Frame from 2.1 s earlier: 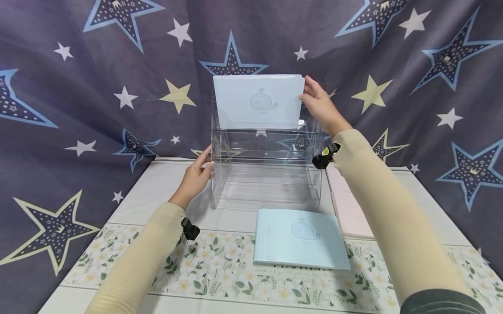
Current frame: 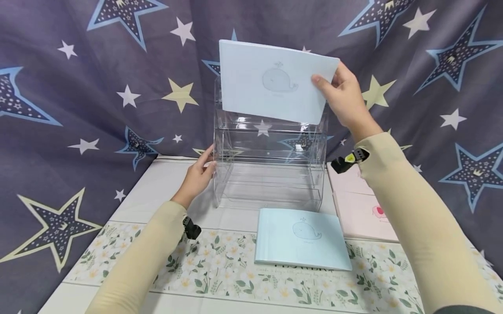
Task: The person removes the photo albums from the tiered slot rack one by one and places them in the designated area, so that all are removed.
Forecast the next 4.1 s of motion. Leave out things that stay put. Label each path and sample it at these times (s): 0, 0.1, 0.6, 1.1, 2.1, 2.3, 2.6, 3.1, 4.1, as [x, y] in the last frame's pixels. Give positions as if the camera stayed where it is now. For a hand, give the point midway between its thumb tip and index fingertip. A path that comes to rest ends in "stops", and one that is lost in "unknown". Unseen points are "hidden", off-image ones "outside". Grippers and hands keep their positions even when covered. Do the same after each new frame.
light blue whale photo album: [276, 82] [279, 86] [292, 128] [289, 170] [251, 227] [239, 228] [225, 232] [215, 233] [213, 238]
right hand: [306, 72] [310, 74] [319, 103] [312, 144] [270, 199] [260, 203] [248, 208] [244, 213] [244, 220]

